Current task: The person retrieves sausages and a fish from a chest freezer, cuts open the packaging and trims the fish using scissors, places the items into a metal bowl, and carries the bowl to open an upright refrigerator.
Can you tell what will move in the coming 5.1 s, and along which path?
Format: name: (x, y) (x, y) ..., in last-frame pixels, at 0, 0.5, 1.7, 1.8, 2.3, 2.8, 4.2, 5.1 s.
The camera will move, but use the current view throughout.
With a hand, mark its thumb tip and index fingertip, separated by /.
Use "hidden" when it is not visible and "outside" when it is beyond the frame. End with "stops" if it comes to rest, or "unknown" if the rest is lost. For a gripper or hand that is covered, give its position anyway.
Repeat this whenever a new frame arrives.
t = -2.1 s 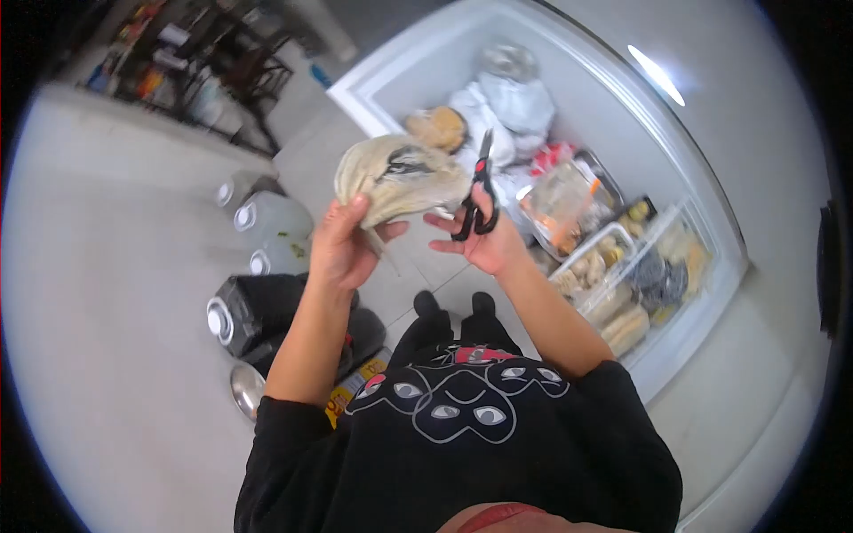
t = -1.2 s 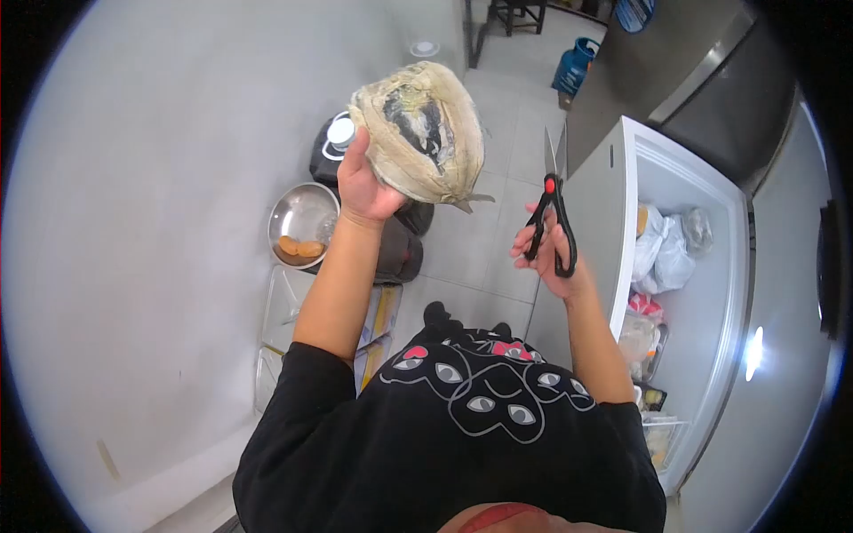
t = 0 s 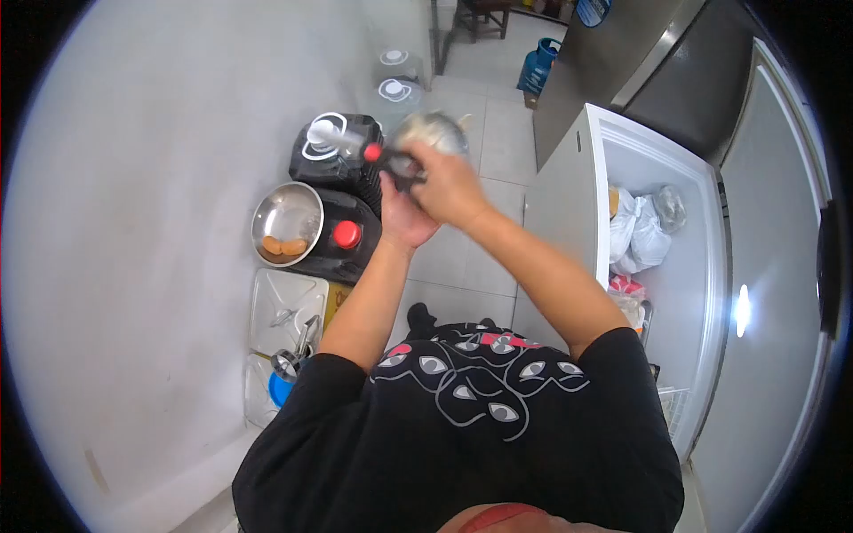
black and red kitchen scissors: (378, 156) (497, 198) (489, 153) (512, 152) (502, 261) (485, 258) stops
butterflied fish with tail: (431, 140) (381, 201) (454, 220) (451, 223) (396, 187) (408, 183) stops
left hand: (384, 169)/(424, 157) (332, 197)/(364, 169) (421, 204)/(443, 196) (414, 205)/(439, 197) (343, 180)/(372, 159) (356, 173)/(386, 153) (402, 193)/(394, 157) (405, 193)/(396, 156)
right hand: (422, 183)/(409, 150) (487, 222)/(487, 199) (489, 174)/(473, 168) (500, 171)/(498, 157) (500, 293)/(511, 248) (483, 290)/(497, 248) (482, 300)/(484, 258) (485, 301)/(480, 270)

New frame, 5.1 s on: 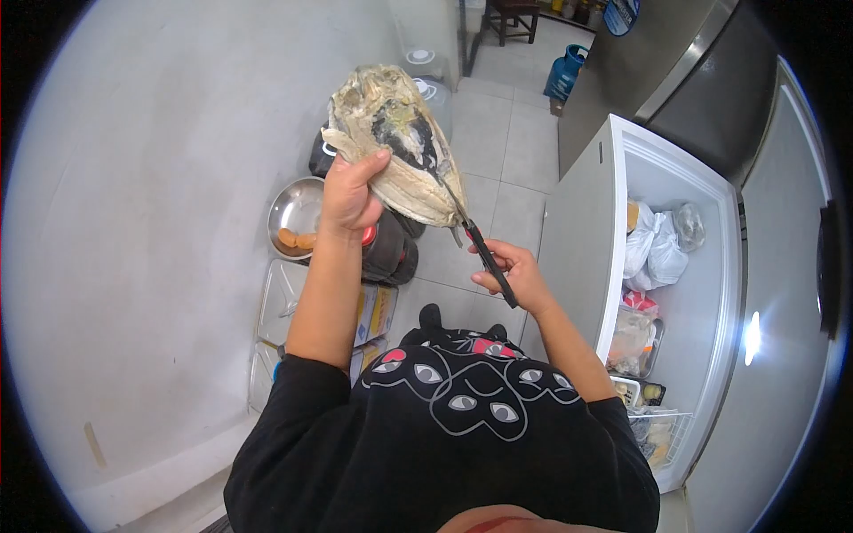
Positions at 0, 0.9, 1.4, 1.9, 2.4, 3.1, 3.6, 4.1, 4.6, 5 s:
black and red kitchen scissors: (478, 243) (481, 238) (504, 219) (531, 191) (514, 172) (489, 150) (486, 150) (485, 143) (491, 140) (487, 128)
butterflied fish with tail: (396, 144) (396, 149) (410, 153) (421, 141) (384, 130) (366, 118) (377, 109) (381, 89) (369, 86) (361, 85)
left hand: (385, 152)/(381, 118) (389, 160)/(378, 121) (407, 164)/(378, 127) (424, 159)/(382, 125) (394, 143)/(350, 116) (381, 131)/(333, 108) (389, 127)/(340, 101) (349, 81)/(308, 72) stops
right hand: (475, 282)/(472, 250) (484, 275)/(471, 237) (523, 262)/(498, 236) (562, 223)/(511, 204) (547, 194)/(500, 195) (520, 176)/(475, 172) (517, 183)/(479, 169) (512, 172)/(482, 159) (531, 166)/(474, 162) (533, 154)/(467, 151)

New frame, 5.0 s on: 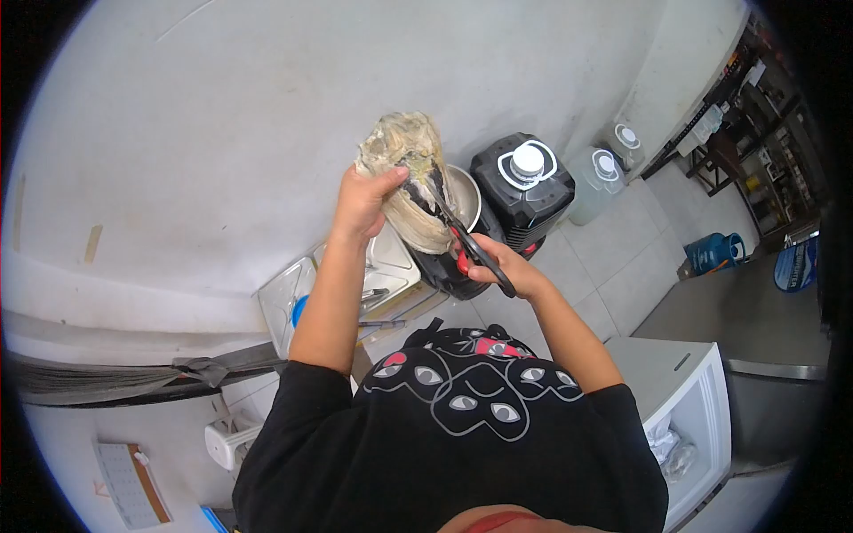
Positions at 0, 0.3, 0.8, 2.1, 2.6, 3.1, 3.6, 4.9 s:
black and red kitchen scissors: (469, 243) (458, 229) (453, 223) (431, 196) (430, 202) (428, 200) (419, 198) (412, 183)
butterflied fish with tail: (413, 176) (412, 174) (414, 175) (414, 197) (422, 214) stops
left hand: (406, 171)/(401, 147) (405, 171)/(399, 147) (405, 171)/(400, 147) (391, 162)/(394, 154) (400, 175)/(404, 170) (389, 169)/(393, 171) (390, 169)/(395, 170) (393, 168)/(400, 168)
right hand: (468, 275)/(457, 245) (452, 259)/(457, 230) (448, 249)/(456, 226) (429, 216)/(434, 208) (423, 215)/(431, 213) (425, 213)/(433, 214) (412, 206)/(421, 207) (409, 194)/(417, 198)

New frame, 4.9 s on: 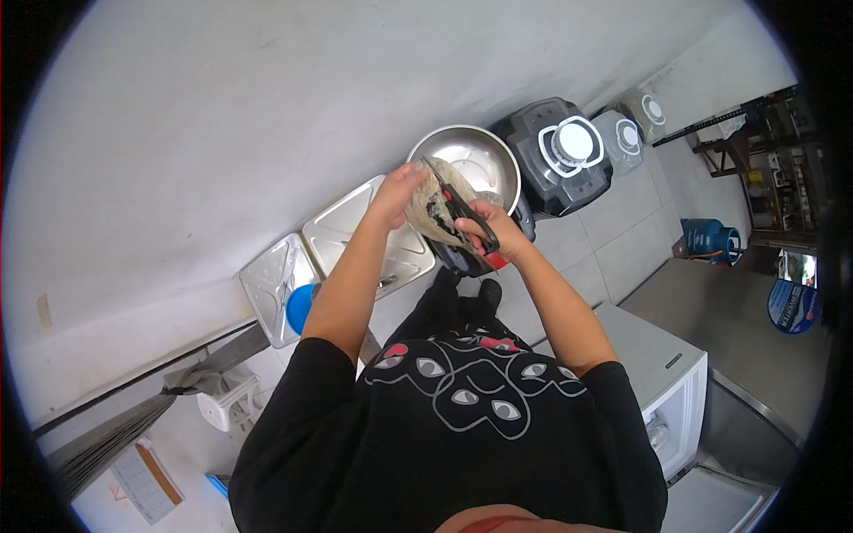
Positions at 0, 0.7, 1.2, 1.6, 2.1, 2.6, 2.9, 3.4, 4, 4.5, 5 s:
black and red kitchen scissors: (457, 204) (528, 179) (500, 175) (526, 161) (530, 220) (502, 205) (497, 201) (522, 263) (545, 503) (550, 504) (551, 468)
butterflied fish with tail: (444, 201) (446, 203) (451, 194) (472, 181) (480, 183) (480, 183) (480, 183) (480, 183) (480, 183) (480, 183) hidden
tailless fish half: hidden hidden hidden (461, 218) (458, 204) (458, 204) (453, 203) (457, 239) (592, 412) (604, 524) (610, 510)
left hand: (426, 171)/(433, 167) (417, 174)/(429, 171) (450, 141)/(467, 152) (466, 145)/(475, 145) (442, 214)/(445, 217) (444, 226)/(462, 235) (438, 201)/(465, 210) (449, 228)/(460, 223) (596, 400)/(608, 376) (611, 505)/(614, 497) (612, 492)/(610, 485)
right hand: (455, 224)/(461, 222) (505, 210)/(510, 190) (487, 216)/(482, 187) (503, 189)/(508, 171) (512, 249)/(526, 226) (479, 232)/(499, 215) (470, 231)/(490, 213) (504, 293)/(526, 269) (540, 498)/(547, 502) (538, 502)/(540, 509) (538, 476)/(546, 477)

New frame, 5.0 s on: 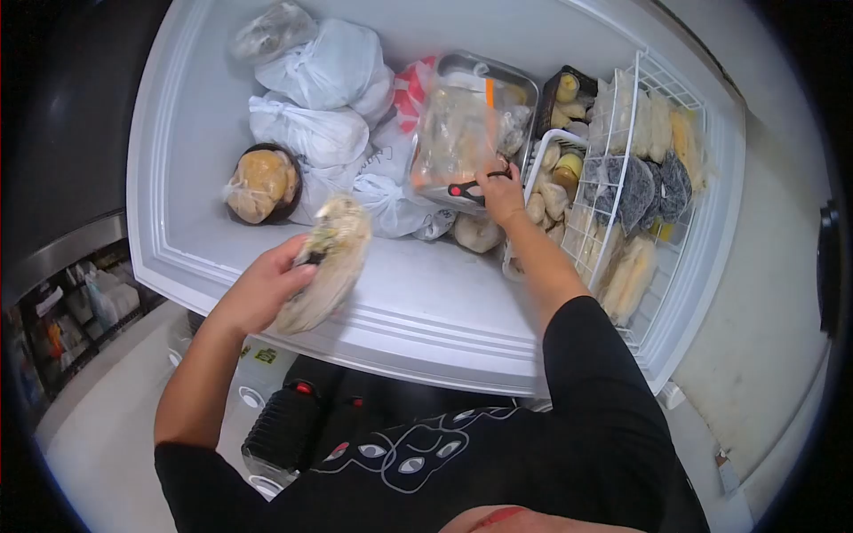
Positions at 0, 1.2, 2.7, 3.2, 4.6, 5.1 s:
black and red kitchen scissors: (462, 191) (479, 150) (539, 241) (582, 269) hidden outside
tailless fish half: (327, 261) (458, 171) (513, 132) (525, 146) hidden hidden
clear zip bag with orange strip: (454, 136) (462, 130) (490, 139) (463, 146) stops
white chest freezer lid: (733, 53) (733, 53) (733, 53) (733, 53) hidden (606, 167)
left hand: (317, 272)/(329, 240) (458, 178)/(458, 168) (498, 142)/(488, 129) (445, 247)/(451, 229) unknown
right hand: (490, 193)/(483, 175) (491, 177)/(495, 155) (539, 269)/(552, 247) (574, 305)/(591, 281) unknown

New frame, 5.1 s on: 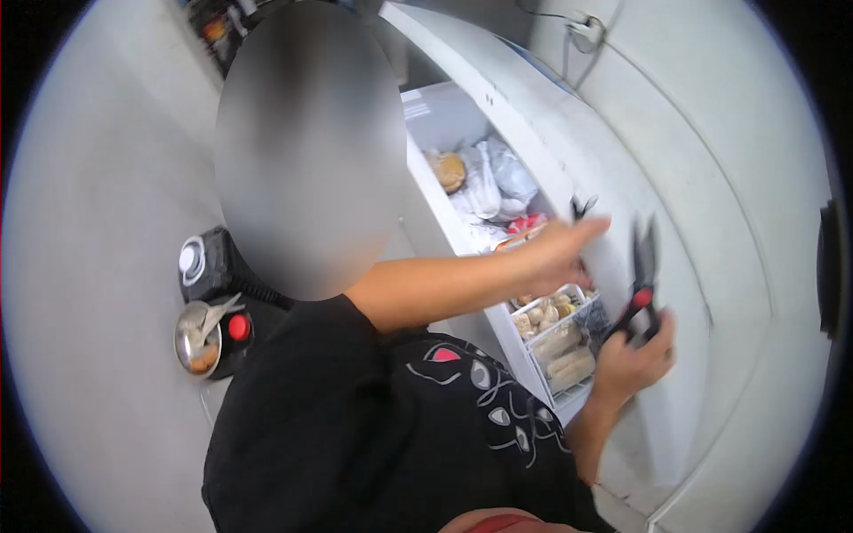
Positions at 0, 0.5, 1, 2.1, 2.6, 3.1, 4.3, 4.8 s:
black and red kitchen scissors: (644, 296) (572, 281) (454, 193) outside hidden hidden hidden hidden
butterflied fish with tail: (213, 317) (213, 317) (213, 317) (196, 297) (240, 111) (328, 50) (407, 23) (425, 1)
round metal bowl: (199, 338) (199, 338) (199, 338) (171, 298) (225, 120) (315, 48) (404, 11) (426, 11)
white chest freezer lid: (600, 213) (567, 138) (567, 138) (567, 138) (567, 138) (567, 138) hidden hidden
left hand: (602, 220)/(600, 228) (471, 245)/(478, 242) (217, 356)/(216, 352) (184, 295)/(182, 299) (214, 114)/(212, 115) (290, 43)/(289, 44) (386, 1)/(384, 1) outside
right hand: (637, 315)/(670, 305) (552, 304)/(563, 286) (458, 216)/(443, 208) unknown

